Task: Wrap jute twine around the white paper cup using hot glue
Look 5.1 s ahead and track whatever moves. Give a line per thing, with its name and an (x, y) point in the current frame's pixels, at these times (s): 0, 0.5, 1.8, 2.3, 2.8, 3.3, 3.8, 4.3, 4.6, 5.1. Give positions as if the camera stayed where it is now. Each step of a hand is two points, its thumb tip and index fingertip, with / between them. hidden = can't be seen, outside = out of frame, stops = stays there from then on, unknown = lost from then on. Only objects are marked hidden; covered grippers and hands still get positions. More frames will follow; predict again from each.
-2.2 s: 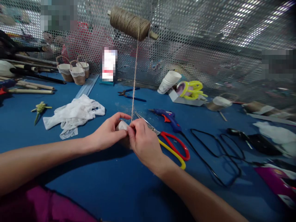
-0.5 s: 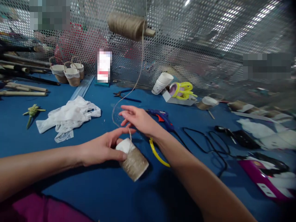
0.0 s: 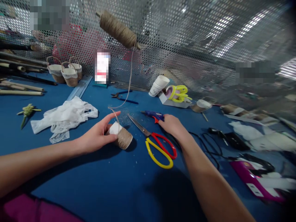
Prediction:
blue hot glue gun: (158, 117) hidden (152, 148) (152, 149) (152, 151) (152, 150) (153, 150) (156, 143) stops
left hand: (119, 137)/(120, 113) (119, 139)/(123, 114) (119, 137)/(123, 113) (119, 137)/(123, 113) (119, 137)/(123, 114) (118, 137)/(123, 115) (119, 137)/(123, 115) (117, 138)/(124, 116) stops

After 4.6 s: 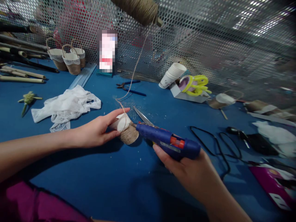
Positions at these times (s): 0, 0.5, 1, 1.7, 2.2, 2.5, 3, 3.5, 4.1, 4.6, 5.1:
blue hot glue gun: (167, 141) (168, 143) (169, 136) (171, 136) (170, 135) (169, 140) (162, 146) (169, 139) (165, 131) (178, 112) (168, 110)
right hand: (155, 147)/(160, 157) (156, 149)/(159, 156) (157, 144)/(160, 153) (156, 143)/(171, 162) (156, 145)/(168, 160) (156, 148)/(158, 158) (150, 154)/(152, 158) (155, 148)/(158, 155) (153, 139)/(164, 150) (170, 115)/(171, 119) (167, 111)/(169, 117)

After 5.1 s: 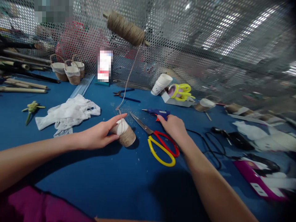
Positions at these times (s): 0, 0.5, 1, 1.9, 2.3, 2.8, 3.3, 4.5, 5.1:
twine-wrapped white paper cup: (125, 133) (125, 136) (130, 140) (131, 143) (132, 144) (130, 140) (124, 136) (126, 140) (124, 139)
jute twine strand: (123, 102) (122, 105) (129, 109) (128, 109) (128, 109) (127, 110) stops
left hand: (118, 135)/(127, 114) (120, 137)/(128, 116) (123, 142)/(130, 118) (123, 145)/(133, 120) (123, 146)/(134, 121) (127, 151)/(132, 116) (130, 147)/(131, 118) (129, 140)/(130, 116) (126, 137)/(128, 119)
right hand: (159, 115)/(162, 121) (117, 124)/(121, 126) (136, 120)/(140, 126) (135, 123)/(137, 130) (135, 125)/(136, 131) (135, 123)/(137, 130) (130, 129)/(130, 132) (130, 128)/(130, 131) (127, 130)/(129, 133)

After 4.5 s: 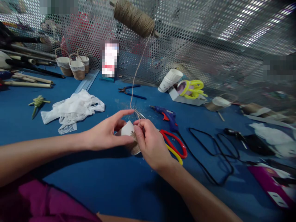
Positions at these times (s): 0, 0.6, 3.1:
twine-wrapped white paper cup: (130, 138) (128, 137) (128, 130)
blue hot glue gun: (167, 116) (167, 116) (164, 146)
left hand: (134, 138)/(135, 112) (131, 135)/(133, 116) (125, 134)/(130, 122)
right hand: (135, 126)/(135, 129) (132, 127)/(134, 131) (154, 153)/(154, 148)

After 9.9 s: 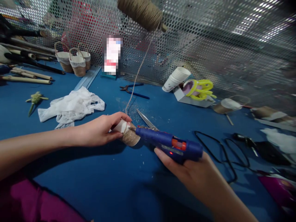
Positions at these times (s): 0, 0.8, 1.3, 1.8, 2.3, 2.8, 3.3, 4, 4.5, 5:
twine-wrapped white paper cup: (128, 134) (129, 134) (132, 137) (134, 143) (135, 146) (136, 149) (136, 148) (130, 132) (131, 124) (133, 120)
blue hot glue gun: (168, 144) (181, 113) (165, 113) (169, 117) stops
jute twine strand: (129, 102) (129, 102) (129, 102) (144, 94) (160, 100) (151, 101) (145, 104) (137, 90) stops
left hand: (122, 135)/(130, 124) (121, 136)/(131, 125) (122, 140)/(135, 130) (124, 145)/(137, 131) (127, 148)/(136, 133) (127, 150)/(138, 135) (128, 150)/(139, 135) (128, 129)/(131, 116) (115, 102)/(115, 107) (115, 102)/(119, 107)
right hand: (156, 149)/(159, 158) (171, 115)/(173, 121) (159, 111)/(163, 119) (148, 114)/(145, 117) (149, 113)/(148, 116) (142, 115)/(143, 121) (137, 118)/(138, 125) (138, 131)/(134, 122) (141, 123)/(135, 122) (144, 119)/(135, 118)

